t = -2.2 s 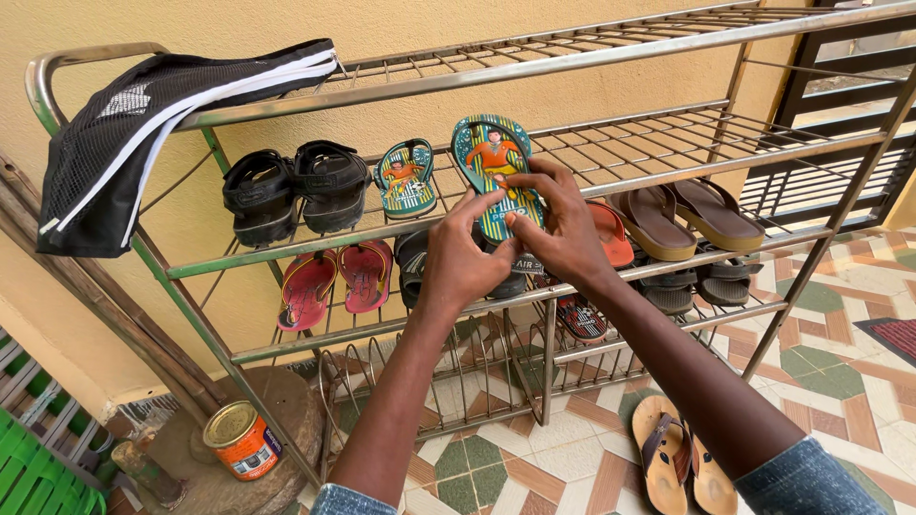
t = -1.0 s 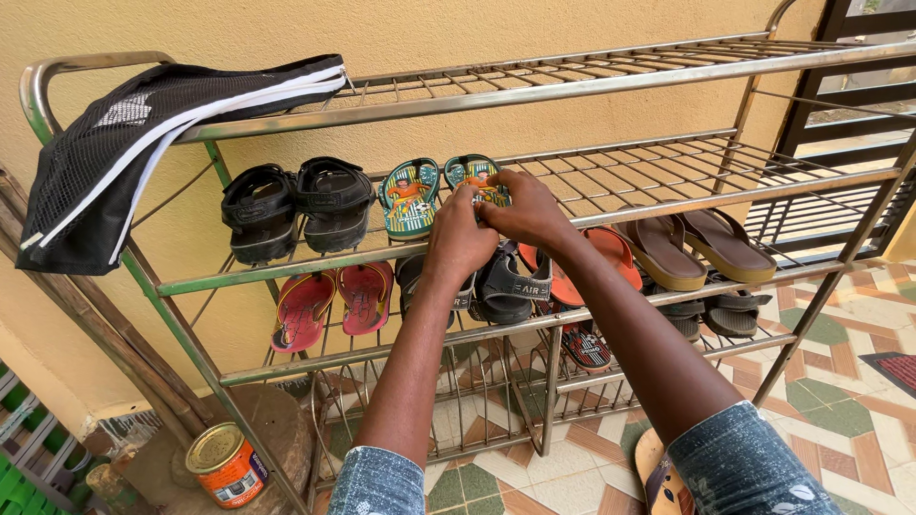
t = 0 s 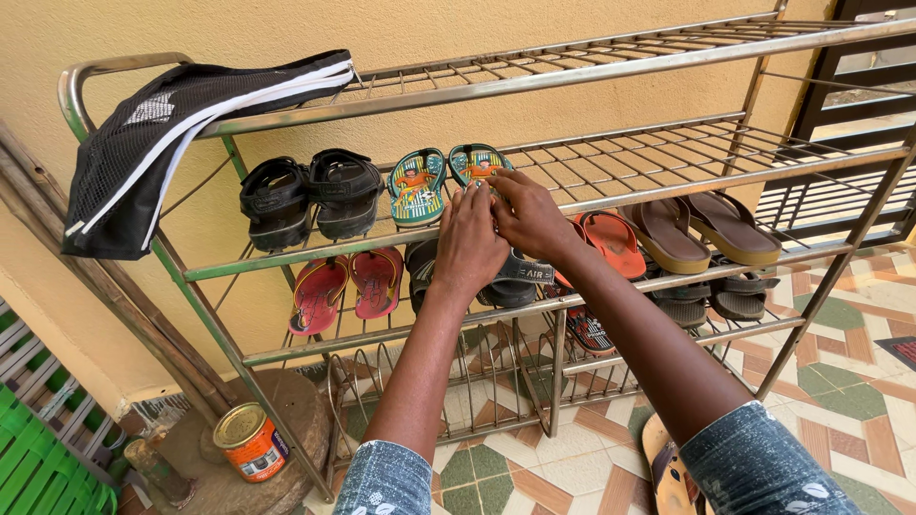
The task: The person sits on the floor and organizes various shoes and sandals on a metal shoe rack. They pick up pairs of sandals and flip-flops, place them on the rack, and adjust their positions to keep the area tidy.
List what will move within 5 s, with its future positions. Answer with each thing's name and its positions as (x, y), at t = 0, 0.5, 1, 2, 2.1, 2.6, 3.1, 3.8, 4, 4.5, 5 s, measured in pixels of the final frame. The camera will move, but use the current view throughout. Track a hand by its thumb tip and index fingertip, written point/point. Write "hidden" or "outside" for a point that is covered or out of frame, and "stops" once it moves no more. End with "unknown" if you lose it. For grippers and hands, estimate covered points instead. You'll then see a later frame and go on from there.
left hand: (498, 218)/(482, 181) (512, 258)/(494, 210) (551, 309)/(534, 262) (623, 420)/(608, 373) (629, 430)/(616, 381) (663, 457)/(641, 413) (662, 486)/(644, 444) outside/(646, 475) outside/(644, 477) outside/(645, 476) outside/(648, 471)
right hand: (493, 199)/(488, 179) (515, 239)/(506, 197) (554, 301)/(552, 251) (623, 413)/(630, 368) (630, 420)/(639, 379) (660, 454)/(676, 418) (658, 483)/(676, 453) outside/(671, 482) outside/(670, 484) outside/(670, 477) outside/(667, 479)

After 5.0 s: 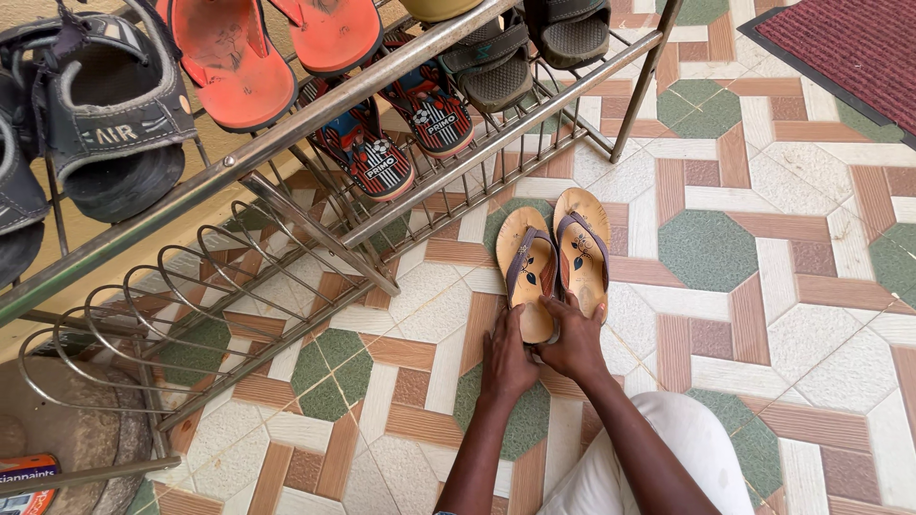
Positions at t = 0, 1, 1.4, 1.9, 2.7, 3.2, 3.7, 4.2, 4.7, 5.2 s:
tan sandal with brown straps: (528, 272) (507, 286) (511, 291) (477, 310) (113, 165) outside outside outside outside outside
left hand: (535, 354)/(519, 302) (516, 366)/(512, 307) (514, 402)/(515, 326) (483, 466)/(487, 366) (348, 440)/(286, 311) (133, 268)/(3, 70) outside outside outside outside
right hand: (534, 354)/(543, 299) (533, 358)/(534, 309) (536, 387)/(547, 321) (526, 423)/(537, 337) (425, 409)/(424, 246) (213, 264)/(113, 2) outside outside outside outside

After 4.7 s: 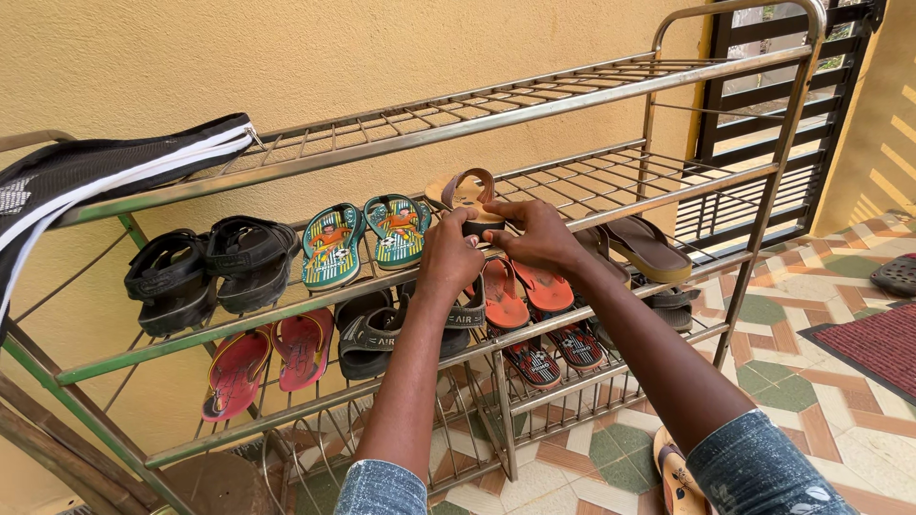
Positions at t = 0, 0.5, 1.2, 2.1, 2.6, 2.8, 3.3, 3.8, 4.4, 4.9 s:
left hand: (475, 240)/(474, 215) (474, 241)/(466, 216) (477, 240)/(462, 207) (514, 257)/(492, 214) (568, 297)/(550, 252) (594, 327)/(577, 280) (629, 383)/(612, 339) (650, 424)/(632, 380) (665, 458)/(647, 416) (667, 484)/(654, 450)
right hand: (488, 239)/(488, 206) (487, 234)/(485, 206) (487, 233)/(488, 203) (522, 257)/(526, 213) (579, 302)/(590, 255) (605, 332)/(619, 288) (636, 388)/(652, 348) (655, 430)/(670, 393) (670, 464)/(684, 430) (669, 486)/(685, 458)

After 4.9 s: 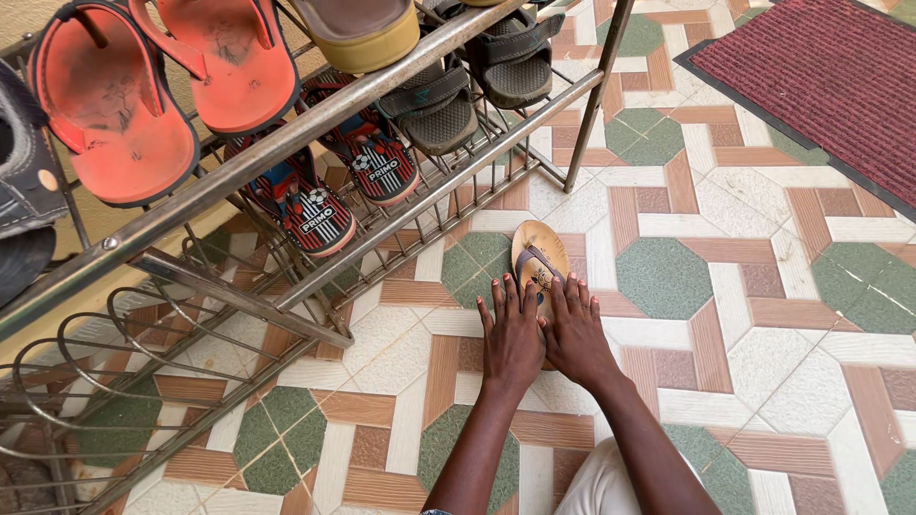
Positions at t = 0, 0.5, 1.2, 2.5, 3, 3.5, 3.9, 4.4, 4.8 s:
tan sandal with brown straps: (540, 279) (538, 275) (527, 282) (528, 293) (545, 255) (556, 191) (512, 52) outside outside
left hand: (538, 318)/(525, 283) (543, 328)/(526, 295) (532, 342)/(509, 295) (556, 433)/(499, 311) (580, 455)/(508, 283) (583, 472)/(502, 218) (533, 432)/(418, 74) (270, 223)/outside (33, 8)/outside
right hand: (542, 317)/(559, 279) (542, 326)/(560, 296) (533, 333)/(541, 286) (544, 381)/(558, 310) (566, 414)/(599, 275) (587, 441)/(660, 196) (574, 435)/(680, 32) (229, 235)/outside outside

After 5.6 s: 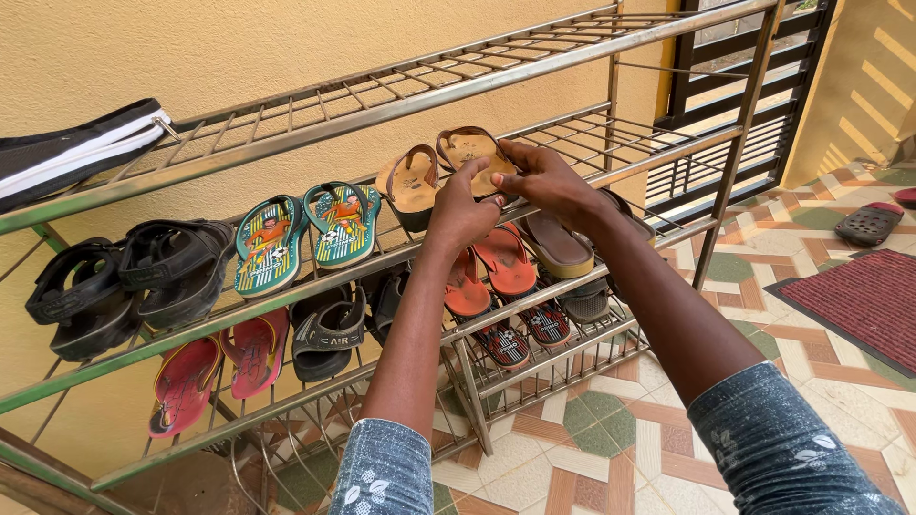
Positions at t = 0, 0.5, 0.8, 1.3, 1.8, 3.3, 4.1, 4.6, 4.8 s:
left hand: (499, 203)/(483, 160) (492, 196)/(484, 168) (489, 198)/(481, 182) (495, 199)/(487, 180) (510, 222)/(488, 175) (549, 398)/(523, 349) (523, 388)/(502, 349) stops
right hand: (493, 179)/(504, 144) (490, 172)/(493, 151) (489, 175)/(497, 155) (491, 176)/(500, 151) (513, 210)/(512, 159) (549, 382)/(546, 337) (528, 371)/(528, 333) (522, 370)/(523, 330) (523, 367)/(522, 337)

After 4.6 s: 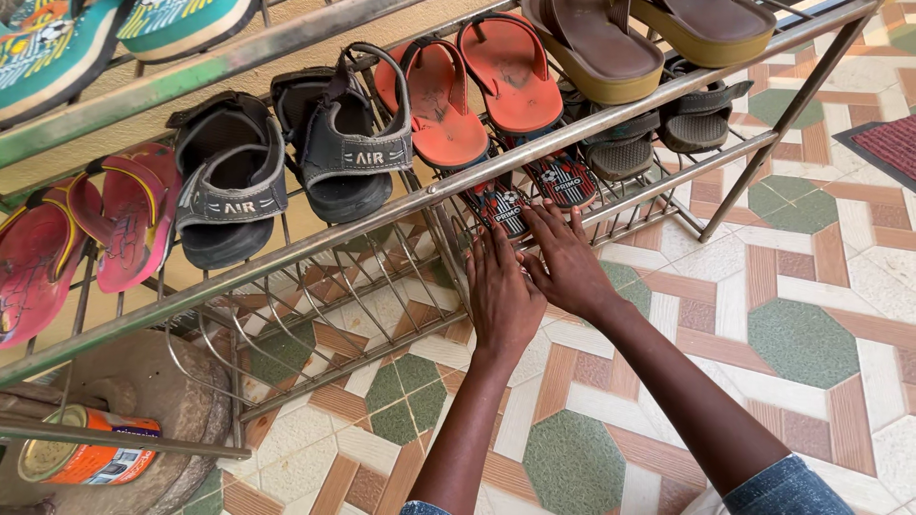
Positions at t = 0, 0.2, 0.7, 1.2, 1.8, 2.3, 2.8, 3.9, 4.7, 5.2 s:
red and black Primo child's flip-flop: (495, 202) (496, 204) (495, 230) (512, 297) (555, 400) (541, 416) (530, 418) (534, 411) (534, 400) (534, 400)
left hand: (523, 272)/(494, 225) (521, 277)/(494, 228) (524, 322)/(501, 262) (543, 411)/(527, 343) (573, 514)/(562, 448) (555, 509)/(545, 452) outside/(537, 464) outside/(533, 465) (566, 490)/(547, 439) (581, 450)/(560, 402)
right hand: (522, 256)/(526, 205) (522, 253)/(523, 214) (537, 282)/(534, 253) (565, 364)/(568, 330) (601, 468)/(605, 432) (577, 469)/(575, 447) (570, 481)/(568, 454) (574, 488)/(558, 460) (572, 478)/(581, 429) (587, 442)/(599, 393)

